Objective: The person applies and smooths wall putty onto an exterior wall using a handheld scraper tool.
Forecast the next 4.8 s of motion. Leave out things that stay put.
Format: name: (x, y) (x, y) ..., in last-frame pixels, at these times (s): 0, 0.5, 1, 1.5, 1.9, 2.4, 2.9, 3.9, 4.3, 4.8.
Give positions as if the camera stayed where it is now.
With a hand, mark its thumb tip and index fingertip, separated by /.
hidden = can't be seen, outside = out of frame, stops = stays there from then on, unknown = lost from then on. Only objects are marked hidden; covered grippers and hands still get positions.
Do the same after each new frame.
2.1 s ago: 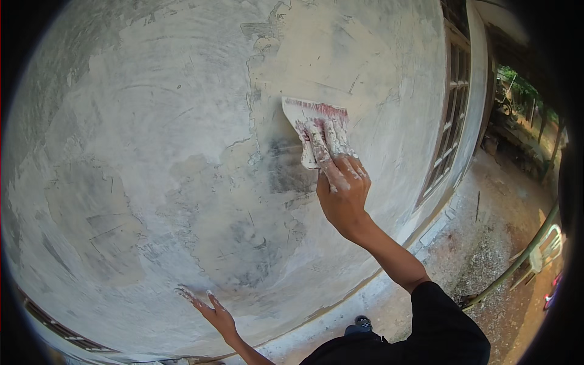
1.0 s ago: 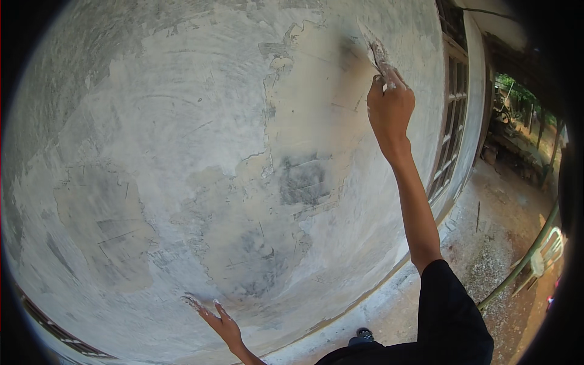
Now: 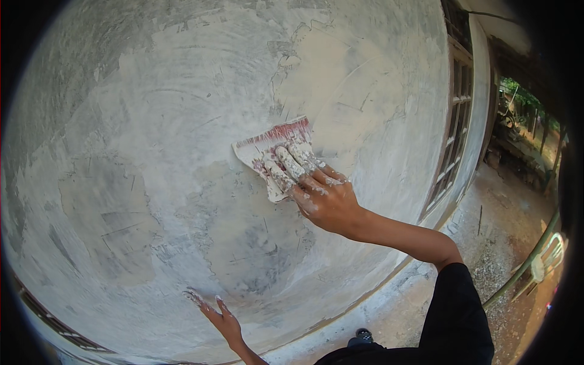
putty-covered red scraper: (276, 152) (304, 133) (301, 184) (360, 109) (350, 149) (302, 213) (309, 188) (312, 240) (322, 239) (321, 240)
right hand: (305, 188)/(294, 179) (328, 162)/(317, 149) (319, 226)/(314, 218) (356, 145)/(355, 135) (365, 188)/(360, 176) (310, 250)/(305, 240) (307, 231)/(303, 213) (319, 274)/(318, 259) (346, 252)/(338, 239) (359, 240)/(344, 245)

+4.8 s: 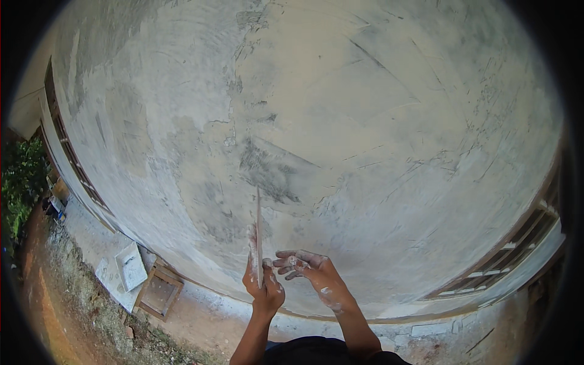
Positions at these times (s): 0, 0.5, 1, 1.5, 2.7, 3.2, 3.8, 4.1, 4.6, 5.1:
putty-covered red scraper: (259, 235) (286, 50) (307, 65) (299, 100) (264, 197) (289, 180) (271, 187) (284, 206) (280, 188) (258, 167)
left hand: (264, 267)/(267, 263) (244, 104)/(259, 56) (291, 102)/(308, 67) (274, 141)/(295, 108) (259, 232)/(259, 202) (286, 213)/(291, 186) (288, 218)/(275, 194) (291, 242)/(281, 215) (302, 220)/(286, 195) (259, 212)/(253, 184)
right hand: (292, 265)/(281, 258) (331, 277)/(321, 273) (333, 284)/(324, 280) (351, 272)/(342, 268) (360, 267)/(353, 263) (369, 253)/(364, 250) (355, 258)/(348, 256) (357, 260)/(350, 257) (354, 262)/(348, 260) (354, 264)/(346, 262)

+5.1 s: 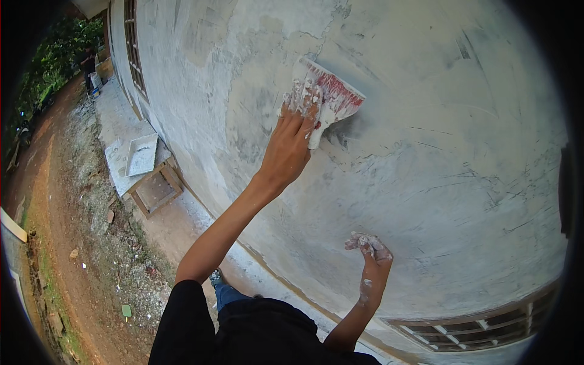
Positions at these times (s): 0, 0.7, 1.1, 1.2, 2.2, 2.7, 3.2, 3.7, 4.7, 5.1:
putty-covered red scraper: (325, 97) (259, 114) (326, 156) (327, 170) (183, 199) (153, 183) (143, 161) (135, 144) (145, 162) (148, 165)
left hand: (302, 140)/(313, 108) (263, 159)/(266, 129) (323, 193)/(324, 162) (316, 205)/(321, 173) (188, 208)/(184, 201) (145, 188)/(147, 187) (134, 166)/(136, 169) (125, 156)/(126, 159) (136, 178)/(130, 178) (134, 179)/(129, 176)
right hand: (361, 242)/(356, 236) (349, 242)/(344, 236) (344, 241)/(340, 236) (345, 241)/(340, 236) (234, 222)/(231, 225) (163, 192)/(163, 193) (147, 159)/(147, 157) (137, 141)/(137, 142) (146, 163)/(146, 160) (147, 166)/(149, 165)

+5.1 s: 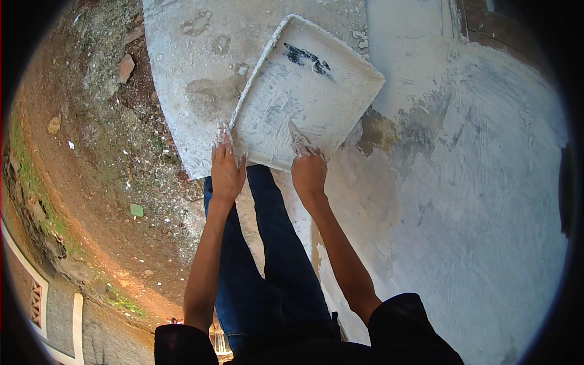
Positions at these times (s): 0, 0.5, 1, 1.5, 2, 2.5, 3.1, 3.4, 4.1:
putty-covered red scraper: (300, 141) (305, 140) (270, 125) (261, 135) (260, 127) (285, 113) (286, 115) (329, 110) (318, 85)
left hand: (245, 156)/(226, 134) (240, 163)/(227, 134) (234, 160)/(224, 132) (228, 157)/(226, 132) (227, 158)/(225, 133) (230, 158)/(227, 133) (227, 158)/(224, 132) (230, 150)/(225, 126) (267, 114)/(252, 79)
right hand: (301, 153)/(306, 145) (315, 147)/(316, 139) (284, 127)/(289, 118) (273, 133)/(276, 123) (272, 130)/(274, 119) (297, 120)/(299, 108) (294, 134)/(290, 115) (324, 127)/(331, 110) (313, 95)/(309, 85)

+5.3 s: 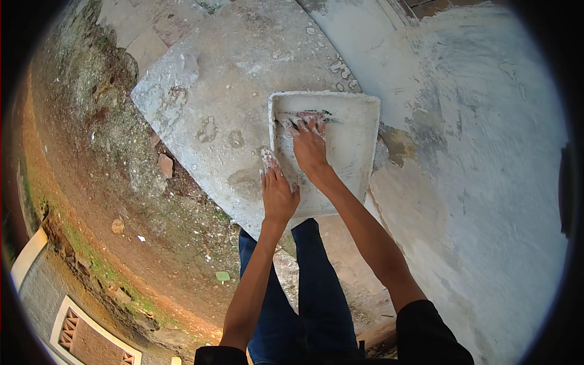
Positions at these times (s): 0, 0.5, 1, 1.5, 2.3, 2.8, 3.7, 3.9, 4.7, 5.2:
putty-covered red scraper: (308, 121) (364, 159) (361, 158) (354, 153) (375, 124) (374, 123) (359, 130) (348, 132) stops
left hand: (294, 185)/(274, 160) (280, 189)/(271, 167) (279, 194)/(269, 170) (280, 194)/(270, 171) stops
right hand: (299, 135)/(291, 120) (362, 167)/(361, 160) (352, 168)/(362, 165) (349, 165)/(355, 167) (374, 129)/(381, 130) (375, 132)/(383, 117) (358, 139)/(361, 141) (353, 135)/(353, 135) (352, 145)/(356, 141) (352, 141)/(359, 139)

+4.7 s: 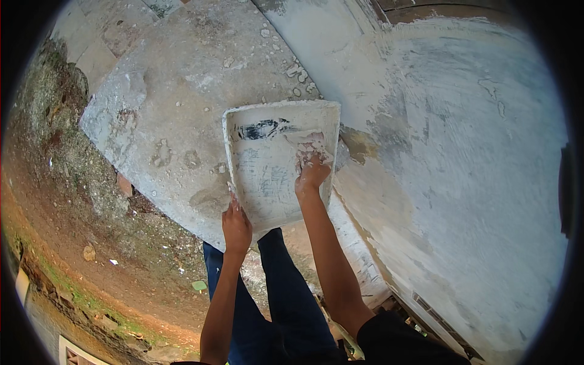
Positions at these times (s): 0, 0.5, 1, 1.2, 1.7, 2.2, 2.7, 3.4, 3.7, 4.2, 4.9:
putty-covered red scraper: (308, 146) (306, 141) (313, 147) (316, 148) (318, 143) (339, 128) (341, 124) (337, 121) (340, 119) (335, 121) (333, 122)
right hand: (313, 151)/(316, 146) (312, 146)/(319, 143) (316, 152)/(321, 151) (324, 150)/(329, 150) (320, 149)/(323, 145) (338, 133)/(345, 121) (344, 132)/(348, 117) (341, 131)/(345, 114) (341, 128)/(346, 112) (332, 131)/(337, 137) (330, 132)/(333, 130)

